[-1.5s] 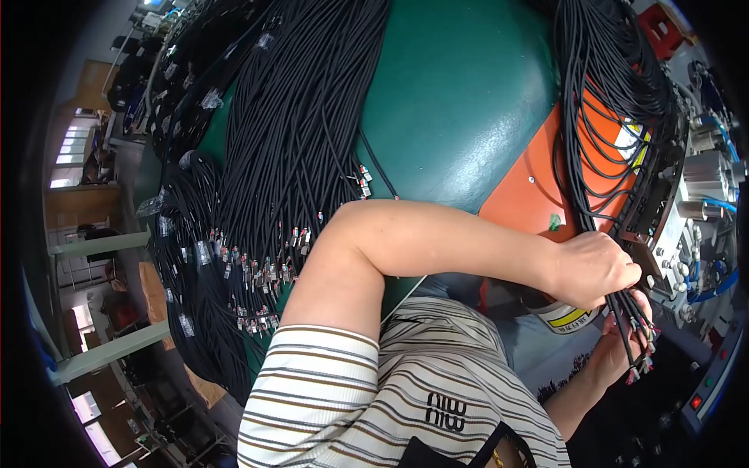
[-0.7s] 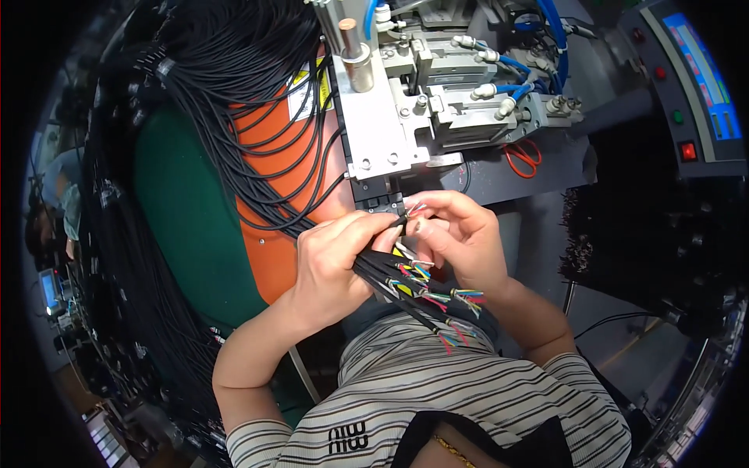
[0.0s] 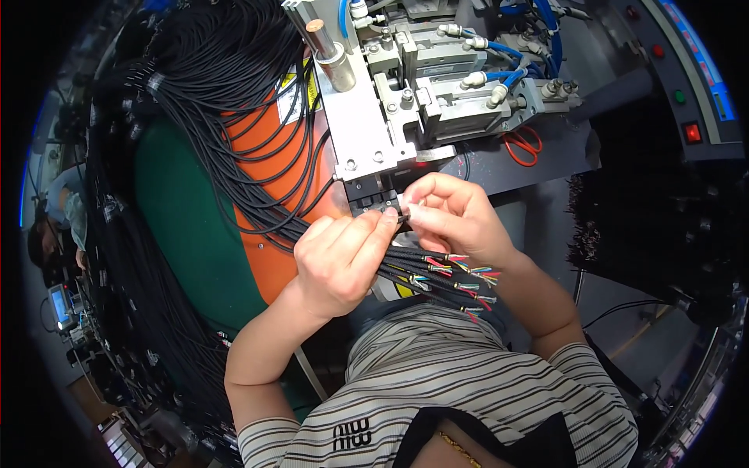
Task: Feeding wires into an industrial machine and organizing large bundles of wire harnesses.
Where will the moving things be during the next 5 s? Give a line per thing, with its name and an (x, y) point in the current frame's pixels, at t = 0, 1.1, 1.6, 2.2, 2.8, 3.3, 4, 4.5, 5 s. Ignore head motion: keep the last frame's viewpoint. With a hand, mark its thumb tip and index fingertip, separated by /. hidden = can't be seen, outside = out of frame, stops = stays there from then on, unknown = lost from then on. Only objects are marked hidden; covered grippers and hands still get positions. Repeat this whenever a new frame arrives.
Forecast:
bunch of black cables with colored wire ends: (386, 260) (383, 262) (388, 269) (380, 257) (394, 255) (392, 252) (369, 272) (366, 248) (373, 255)
left hand: (378, 240)/(391, 213) (392, 241)/(391, 222) (384, 246)/(393, 227) (370, 247)/(386, 202) (382, 239)/(400, 203) (375, 237)/(398, 201) (381, 261)/(387, 223) (380, 239)/(389, 200) (388, 242)/(394, 216)
right hand: (413, 216)/(404, 206) (416, 216)/(401, 208) (415, 217)/(416, 210) (414, 203)/(418, 202) (412, 205)/(421, 203) (413, 195)/(414, 193) (407, 226)/(398, 205) (417, 208)/(404, 194) (402, 234)/(391, 191)

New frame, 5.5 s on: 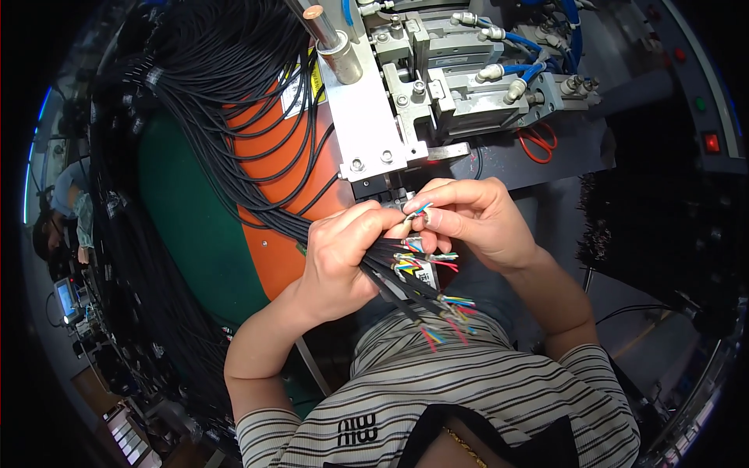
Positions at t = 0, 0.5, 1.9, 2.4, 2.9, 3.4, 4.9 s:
bunch of black cables with colored wire ends: (372, 256) (391, 254) (402, 249) (356, 242) (367, 246) (394, 257) (402, 260)
left hand: (405, 239)/(400, 221) (380, 243)/(396, 206) (393, 235)/(410, 198) (343, 241)/(356, 201) (392, 254)/(398, 204) (390, 247)/(409, 210) (388, 237)/(400, 216)
right hand: (425, 216)/(406, 209) (429, 205)/(435, 204) (428, 198)/(431, 195) (436, 202)/(433, 189) (431, 204)/(421, 183) (416, 221)/(410, 203) (431, 205)/(433, 205)

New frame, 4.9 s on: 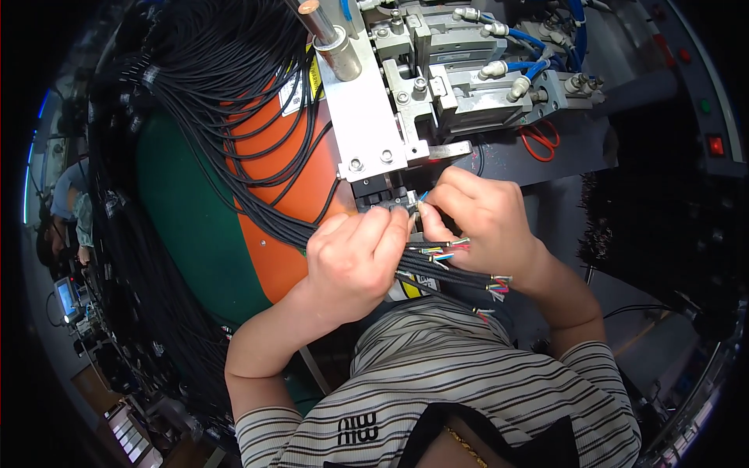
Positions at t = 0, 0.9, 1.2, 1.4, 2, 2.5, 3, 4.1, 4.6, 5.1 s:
bunch of black cables with colored wire ends: (403, 260) (391, 255) (391, 255) (395, 256) (401, 249) (368, 259) (397, 266) (391, 261) (390, 257) (403, 262)
left hand: (389, 236)/(401, 216) (376, 244)/(393, 200) (378, 243)/(394, 201) (385, 250)/(401, 201) (386, 236)/(405, 199) (381, 244)/(387, 211) (397, 241)/(410, 205) (399, 243)/(403, 228) (381, 243)/(399, 195) (391, 251)/(413, 200)
right hand: (432, 204)/(434, 204) (426, 200)/(430, 199) (426, 202)/(430, 199) (427, 202)/(431, 199) (426, 191)/(430, 188) (417, 220)/(406, 194) (420, 215)/(409, 201) (428, 211)/(422, 207) (424, 205)/(436, 204) (424, 204)/(439, 207)

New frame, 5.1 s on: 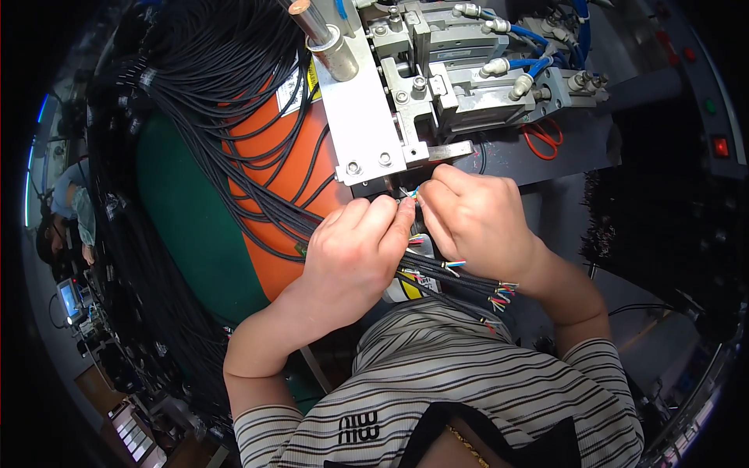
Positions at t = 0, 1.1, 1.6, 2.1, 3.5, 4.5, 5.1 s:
bunch of black cables with colored wire ends: (403, 262) (352, 264) (376, 257) (377, 253) (408, 267) (404, 259) (403, 259)
left hand: (391, 251)/(413, 200) (381, 236)/(379, 214) (402, 225)/(398, 210) (406, 229)/(398, 220) (392, 239)/(407, 202) (392, 236)/(407, 201) (391, 233)/(407, 200)
right hand: (424, 203)/(440, 207) (412, 212)/(406, 197) (412, 238)/(397, 186) (426, 210)/(405, 197) (427, 208)/(435, 204) (431, 194)/(429, 182) (428, 205)/(430, 192)

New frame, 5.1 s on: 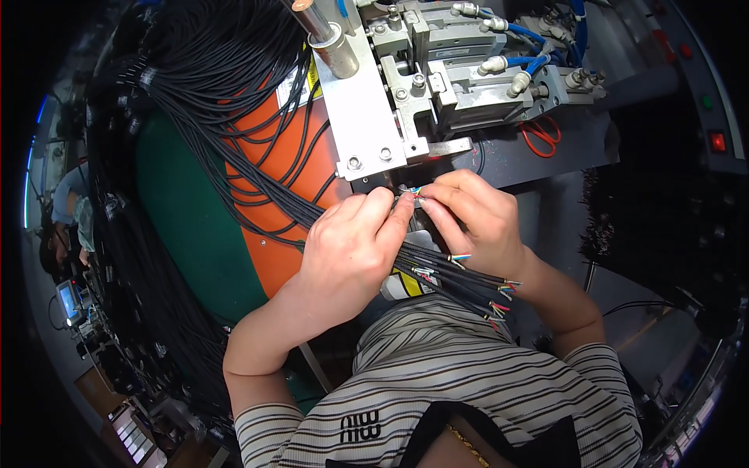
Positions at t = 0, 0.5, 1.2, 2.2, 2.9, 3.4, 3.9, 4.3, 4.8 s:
bunch of black cables with colored wire ends: (403, 256) (402, 256) (400, 255) (401, 253) (399, 254) (399, 254) (400, 254) (343, 248) (347, 285)
left hand: (391, 231)/(406, 198) (389, 231)/(406, 198) (389, 233)/(406, 198) (387, 235)/(407, 197) (385, 236)/(407, 196) (384, 236)/(405, 194) (384, 236)/(413, 195) (339, 227)/(358, 202) (371, 250)/(366, 236)
right hand: (428, 203)/(430, 190) (424, 194)/(427, 185) (432, 198)/(433, 189) (430, 195)/(431, 187) (425, 195)/(425, 184) (418, 198)/(425, 186) (425, 193)/(428, 184) (418, 194)/(421, 191) (408, 230)/(392, 212)

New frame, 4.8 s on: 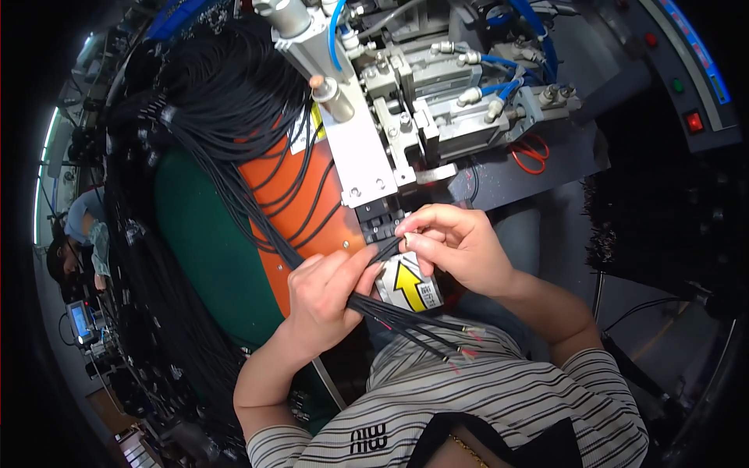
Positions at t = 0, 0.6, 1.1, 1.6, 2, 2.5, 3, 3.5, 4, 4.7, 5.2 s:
bunch of black cables with colored wire ends: (356, 302) (372, 291) (379, 286) (373, 283) (390, 278) (405, 278) (401, 271) (399, 270) (344, 266) (394, 279) (382, 272)
left hand: (377, 271)/(372, 258) (389, 255)/(392, 239) (396, 251)/(393, 247) (400, 261)/(396, 259) (387, 259)/(396, 223) (390, 269)/(411, 218) (389, 258)/(405, 219) (387, 255)/(406, 220) (350, 251)/(347, 224) (395, 249)/(398, 236) (403, 243)/(396, 243)
right hand: (408, 251)/(393, 236) (408, 245)/(396, 235) (407, 255)/(396, 221) (417, 239)/(405, 238) (421, 228)/(432, 224) (427, 224)/(429, 218) (421, 220)/(421, 212) (422, 221)/(423, 211) (424, 244)/(413, 219) (420, 221)/(408, 217) (426, 223)/(403, 208)

